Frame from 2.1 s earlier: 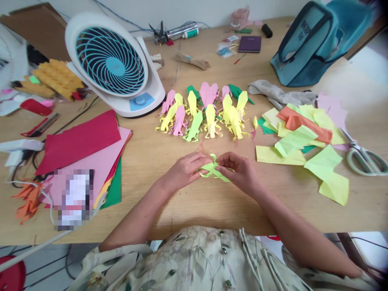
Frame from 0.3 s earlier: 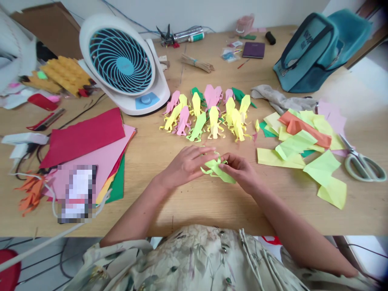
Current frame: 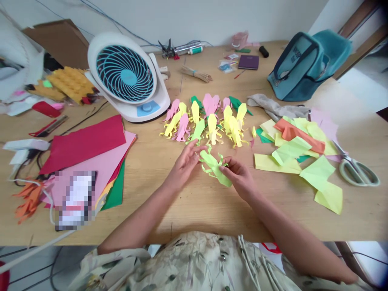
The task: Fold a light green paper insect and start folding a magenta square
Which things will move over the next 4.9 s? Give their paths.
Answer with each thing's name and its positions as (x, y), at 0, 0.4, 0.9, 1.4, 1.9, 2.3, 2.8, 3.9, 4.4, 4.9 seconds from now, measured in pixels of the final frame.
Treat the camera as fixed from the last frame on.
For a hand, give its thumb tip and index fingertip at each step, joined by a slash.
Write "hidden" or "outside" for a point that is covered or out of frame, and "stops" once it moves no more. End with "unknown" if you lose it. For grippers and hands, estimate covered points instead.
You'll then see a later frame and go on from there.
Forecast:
light green paper insect: (215, 167) (210, 174) (210, 174) (210, 173) (209, 172) (208, 169) (212, 164) (207, 163) (210, 167) (212, 171)
left hand: (201, 157)/(202, 140) (210, 164)/(211, 160) (211, 165)/(211, 160) (212, 166)/(213, 161) (209, 163)/(208, 158) (206, 160)/(204, 150) (208, 161)/(208, 157) (205, 157)/(205, 150) (199, 165)/(207, 159) (203, 173)/(208, 167)
right hand: (218, 166)/(220, 167) (211, 171)/(215, 172) (212, 171)/(216, 172) (213, 170)/(216, 169) (211, 172)/(212, 168) (211, 172)/(211, 166) (214, 168)/(215, 161) (212, 171)/(214, 161) (218, 169)/(218, 160) (219, 172)/(215, 167)

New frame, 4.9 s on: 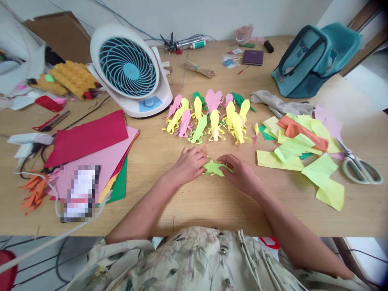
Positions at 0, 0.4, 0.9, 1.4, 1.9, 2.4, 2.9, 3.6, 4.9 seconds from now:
left hand: (205, 168)/(210, 163) (208, 170)/(211, 164) (209, 170)/(211, 164) (215, 172)/(214, 164) (215, 172)/(215, 164) (215, 171)/(217, 164) (216, 172)/(218, 166) (215, 170)/(218, 165) (210, 168)/(210, 162)
right hand: (221, 168)/(217, 163) (220, 171)/(215, 165) (218, 169)/(215, 164) (226, 165)/(224, 167) (227, 165)/(225, 163) (223, 168)/(222, 162) (221, 168)/(222, 163) (220, 167)/(220, 163) (224, 167)/(218, 155)

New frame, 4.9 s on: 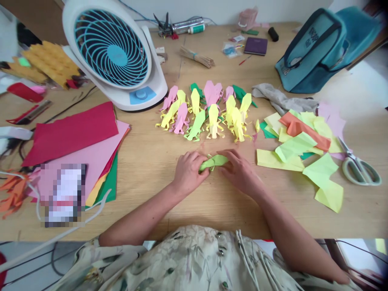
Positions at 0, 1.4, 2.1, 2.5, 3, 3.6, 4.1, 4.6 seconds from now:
light green paper insect: (213, 162) (205, 157) (205, 157) (204, 158) (174, 161) (149, 143) (151, 131) (151, 130)
left hand: (207, 168)/(208, 161) (190, 171)/(189, 175) (190, 166)/(191, 164) (195, 179)/(195, 157) (172, 180)/(172, 165) (151, 159)/(151, 151) (147, 145)/(147, 135) (141, 148)/(137, 133)
right hand: (222, 167)/(217, 154) (233, 155)/(230, 148) (221, 165)/(217, 157) (214, 161)/(212, 154) (184, 165)/(178, 158) (159, 148)/(153, 143) (165, 144)/(160, 136) (192, 172)/(183, 170)

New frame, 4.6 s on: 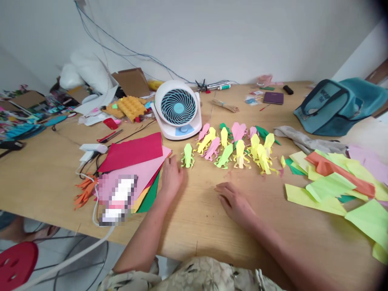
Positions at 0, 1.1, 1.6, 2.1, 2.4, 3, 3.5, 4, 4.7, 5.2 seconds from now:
light green paper scrap: (371, 221) (371, 221) (371, 221) (371, 213) (362, 209) (361, 201) outside (364, 204) (344, 194) (344, 194)
yellow paper scrap: (381, 253) (381, 253) (381, 253) (381, 253) (381, 253) (381, 253) (381, 253) (371, 225) (350, 220) (350, 220)
left hand: (181, 168)/(180, 156) (231, 191)/(236, 189) (253, 199)/(254, 199) (258, 200)/(255, 205) (256, 200)/(255, 205) (254, 190)/(254, 196) (254, 193)/(252, 199) (255, 197)/(254, 203) (254, 198)/(255, 203) (185, 151)/(187, 146)
right hand: (222, 195)/(215, 192) (258, 215)/(250, 213) unknown

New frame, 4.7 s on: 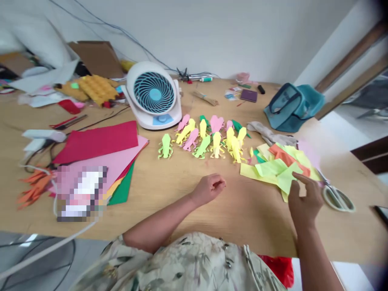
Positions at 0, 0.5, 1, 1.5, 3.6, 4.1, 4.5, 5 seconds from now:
magenta paper square: (98, 141) (98, 141) (98, 141) (99, 142) hidden (123, 101) (213, 175) (215, 202)
left hand: (224, 184)/(224, 189) (160, 141)/(163, 136) (131, 145)/(132, 146) (135, 147)/(134, 139) unknown
right hand: (294, 181)/(293, 174) (254, 178)/(248, 173) (254, 176)/(250, 173) (251, 177)/(247, 175) (251, 178)/(247, 175) (233, 179)/(229, 172) unknown

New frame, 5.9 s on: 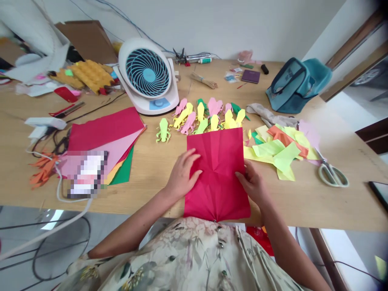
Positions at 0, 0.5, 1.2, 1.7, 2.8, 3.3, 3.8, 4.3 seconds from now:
magenta paper square: (216, 173) (215, 154) (206, 190) (204, 171) (205, 169) stops
left hand: (200, 171)/(202, 157) (198, 150)/(196, 145) (185, 199)/(195, 195) (188, 179)/(184, 180) (186, 175)/(180, 173) (207, 192)/(215, 176) (206, 192)/(213, 176) (214, 176)/(213, 165)
right hand: (236, 172)/(235, 161) (238, 157)/(240, 156) (236, 201)/(224, 191) (226, 178)/(234, 189) (226, 174)/(230, 164) stops

